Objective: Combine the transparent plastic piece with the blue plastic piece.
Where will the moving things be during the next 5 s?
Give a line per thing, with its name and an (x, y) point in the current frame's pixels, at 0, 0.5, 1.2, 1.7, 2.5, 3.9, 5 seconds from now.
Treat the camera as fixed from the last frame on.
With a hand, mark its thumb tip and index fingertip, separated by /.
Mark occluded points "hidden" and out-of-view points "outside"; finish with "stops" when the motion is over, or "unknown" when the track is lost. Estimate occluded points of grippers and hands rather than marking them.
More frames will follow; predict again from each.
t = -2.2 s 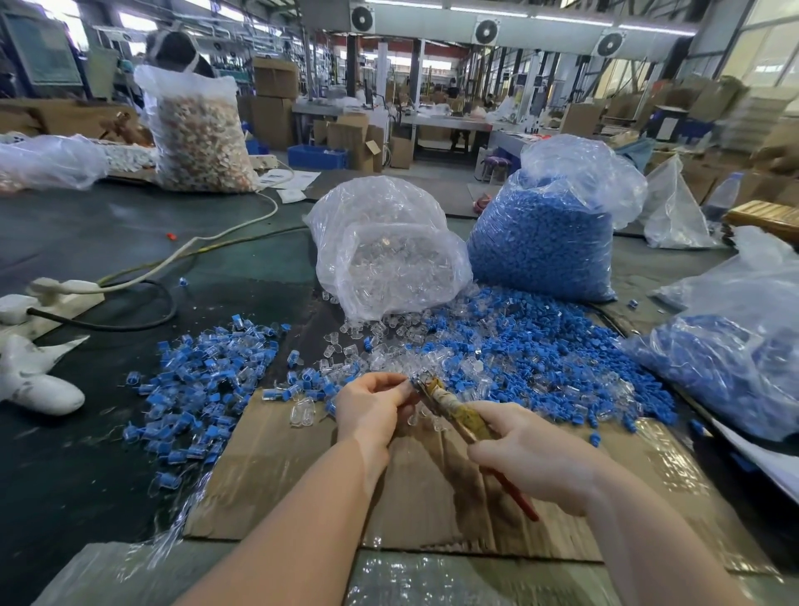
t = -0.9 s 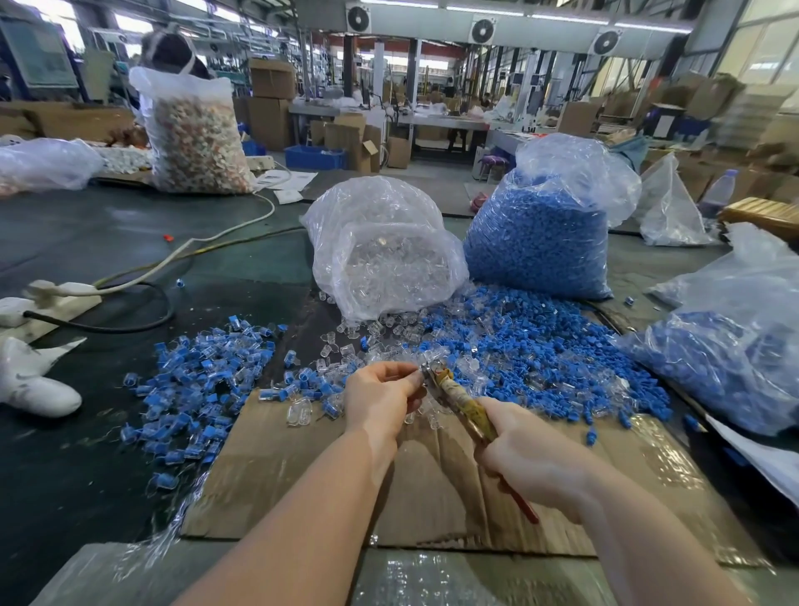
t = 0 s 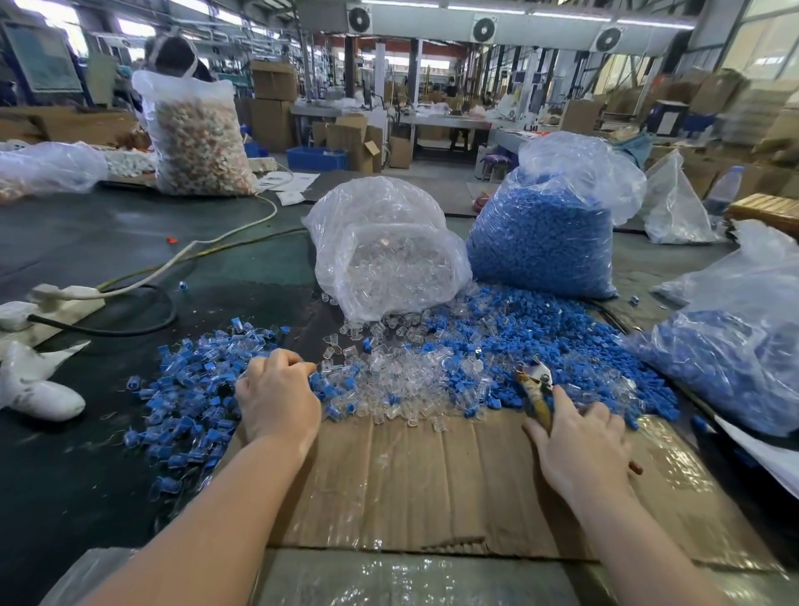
left hand: (293, 379)/(312, 353) (444, 406)/(445, 392) (454, 419)/(452, 402) (445, 412)/(451, 395) (438, 412)/(445, 392) (426, 406)/(433, 407) (429, 411)/(438, 401)
right hand: (525, 411)/(562, 381) (511, 400)/(496, 385) (484, 389)/(488, 388) (506, 404)/(493, 395) (509, 399)/(496, 395) (444, 418)/(449, 427) (438, 419)/(435, 402)

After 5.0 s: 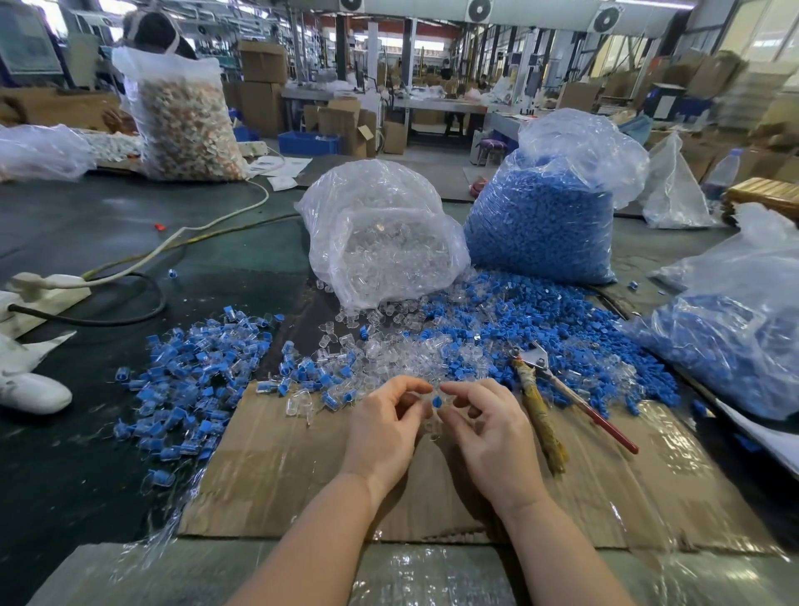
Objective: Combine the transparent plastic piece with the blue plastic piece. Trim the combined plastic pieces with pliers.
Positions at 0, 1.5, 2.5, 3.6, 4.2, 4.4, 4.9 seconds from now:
pliers with red and taped handles: (549, 401) (536, 387) (473, 415) (470, 412) (479, 416) (483, 415) (545, 398)
transparent plastic piece: (427, 397) (415, 383) (408, 371) (408, 372) (416, 365) (419, 360) hidden
blue plastic piece: (437, 401) (422, 384) (413, 370) (412, 371) (421, 365) (423, 360) hidden
left hand: (429, 399)/(438, 389) (418, 381)/(416, 374) (404, 368)/(404, 363) (406, 371)/(404, 366) (412, 366)/(413, 360) (412, 362)/(413, 357) (299, 341)/(307, 333)
right hand: (438, 406)/(436, 389) (541, 394)/(564, 388) (476, 449)/(465, 450) (469, 433)/(448, 418) (471, 441)/(452, 422) (489, 442)/(458, 423) (522, 408)/(542, 380)

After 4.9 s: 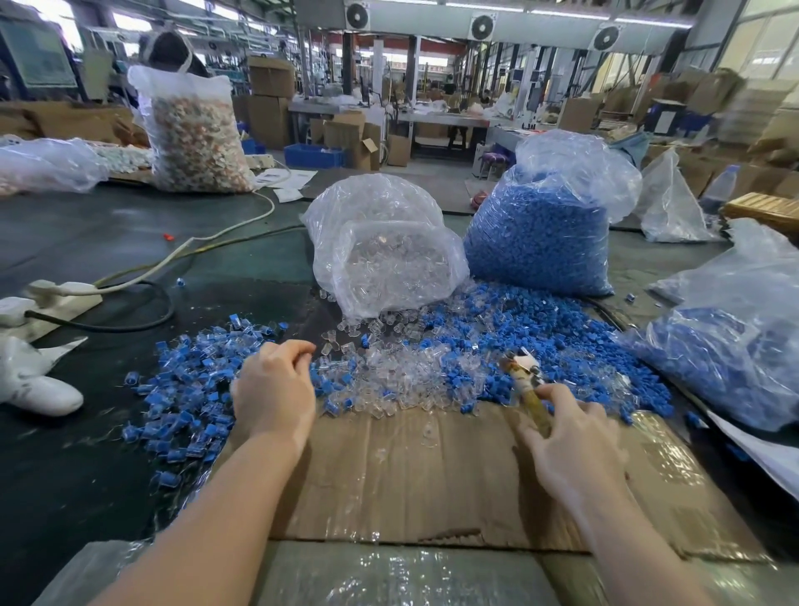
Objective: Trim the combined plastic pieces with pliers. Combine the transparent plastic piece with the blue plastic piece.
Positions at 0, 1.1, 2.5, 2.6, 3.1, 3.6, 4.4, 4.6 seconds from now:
blue plastic piece: hidden hidden hidden hidden (451, 396) (431, 406) (427, 412) (428, 414)
left hand: (301, 348)/(309, 341) (401, 393)/(407, 371) (425, 410)/(426, 397) (425, 411)/(426, 397) (420, 404)/(423, 401) (417, 405)/(422, 402) (420, 408)/(430, 407) (421, 409)/(430, 407)
right hand: (516, 416)/(536, 389) (575, 392)/(558, 377) (562, 388)/(548, 381) (559, 383)/(553, 378) (449, 402)/(445, 394) (436, 412)/(431, 406) (419, 419)/(426, 410) (419, 420)/(419, 406)

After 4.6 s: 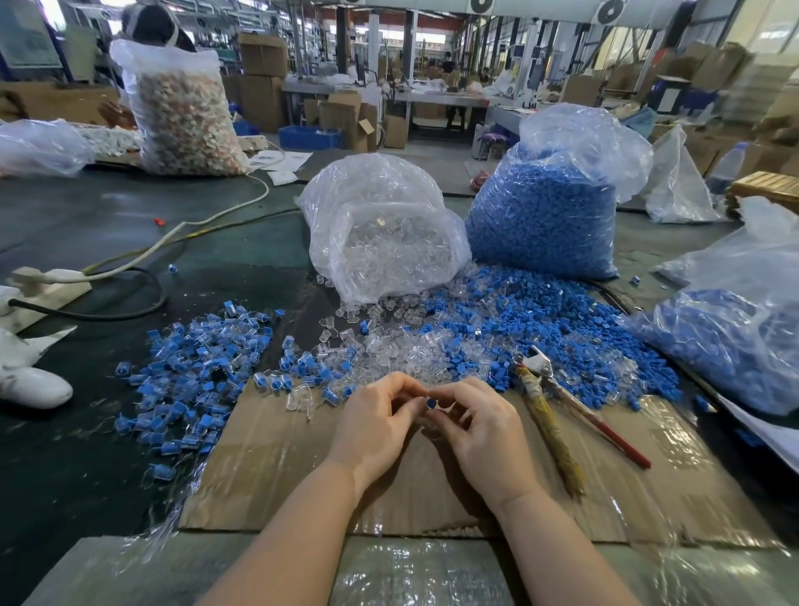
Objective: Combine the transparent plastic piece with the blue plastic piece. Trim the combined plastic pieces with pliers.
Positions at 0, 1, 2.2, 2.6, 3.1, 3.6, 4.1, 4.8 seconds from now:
pliers with red and taped handles: (554, 409) (537, 389) (462, 404) (461, 407) (458, 402) (558, 393) (552, 387) (574, 406)
transparent plastic piece: (424, 400) (424, 396) (404, 360) (406, 363) (406, 361) hidden hidden hidden
blue plastic piece: (432, 402) (429, 400) (410, 357) (412, 362) (411, 359) hidden hidden hidden
left hand: (424, 397)/(434, 395) (425, 399)/(427, 396) (403, 355)/(408, 360) (403, 359)/(407, 364) (403, 355)/(409, 357) (292, 340)/(297, 334) (398, 364)/(401, 355) (423, 385)/(428, 370)
right hand: (422, 409)/(423, 394) (521, 394)/(578, 378) (462, 443)/(458, 434) (467, 444)/(455, 438) (451, 428)/(448, 427) (536, 403)/(578, 368) (535, 394)/(561, 364) (516, 374)/(499, 375)

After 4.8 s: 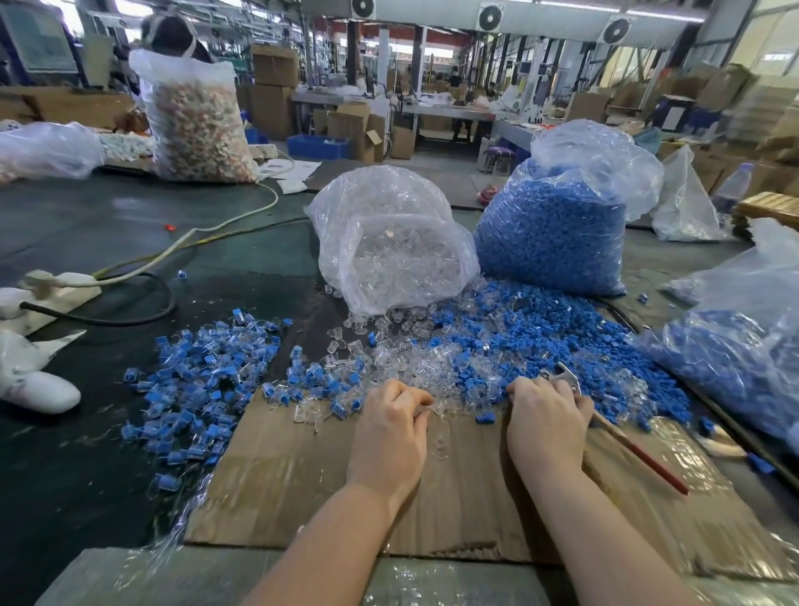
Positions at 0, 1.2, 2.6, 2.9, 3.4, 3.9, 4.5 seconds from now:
pliers with red and taped handles: (594, 419) (594, 419) (594, 419) (594, 419) (594, 419) (572, 419) (486, 395)
transparent plastic piece: hidden (441, 414) (437, 414) (435, 410) (436, 413) (435, 407) (424, 369)
blue plastic piece: hidden hidden (444, 415) (441, 413) (442, 416) (440, 411) (428, 370)
left hand: (432, 400)/(437, 385) (446, 419)/(445, 389) (438, 415)/(444, 413) (433, 409)/(444, 405) (436, 411)/(440, 410) (433, 406)/(436, 405) (422, 368)/(425, 371)
right hand: (525, 392)/(507, 392) (477, 406)/(469, 397) (442, 419)/(451, 426) (444, 421)/(441, 396) (437, 425)/(438, 404) (551, 418)/(610, 400) (475, 395)/(489, 432)

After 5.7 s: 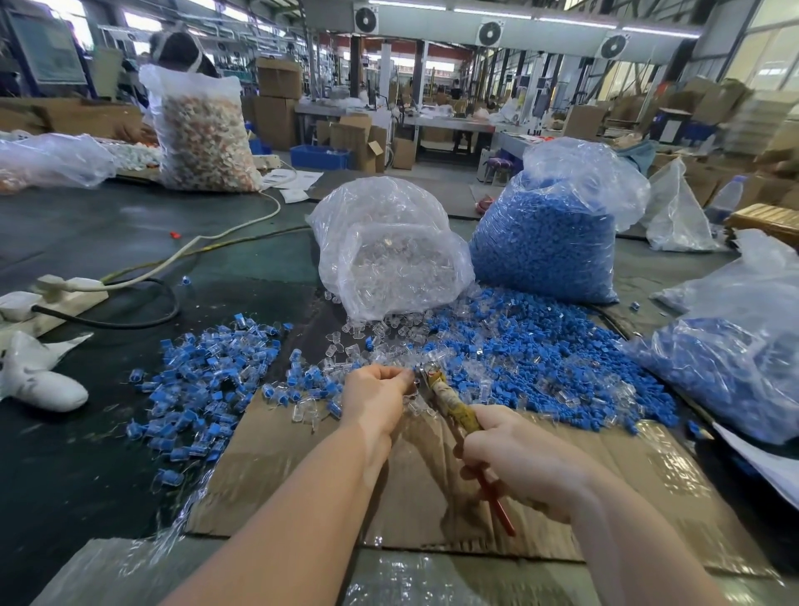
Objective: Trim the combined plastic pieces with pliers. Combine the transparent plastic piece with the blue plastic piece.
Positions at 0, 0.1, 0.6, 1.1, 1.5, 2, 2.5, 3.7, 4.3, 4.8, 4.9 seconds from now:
pliers with red and taped handles: (462, 417) (462, 418) (461, 419) (554, 427) (555, 427) (569, 435) stops
blue plastic piece: (477, 423) (477, 423) (477, 423) (477, 423) (477, 423) (469, 421) hidden (436, 412) stops
left hand: (409, 368)/(414, 376) (409, 368)/(414, 375) (404, 368)/(411, 375) (273, 361)/(277, 356) (344, 360)/(345, 352) (436, 398)/(438, 364) (433, 402)/(429, 375) (427, 404)/(434, 404) (429, 410)/(440, 409) stops
right hand: (458, 450)/(457, 446) (461, 448)/(457, 445) (450, 450)/(444, 437) (527, 429)/(572, 397) (535, 428)/(574, 394) (478, 407)/(468, 404) (464, 406)/(460, 402) (441, 414)/(448, 422) (435, 417)/(443, 419) (437, 421)/(433, 406) (437, 421)/(433, 406)

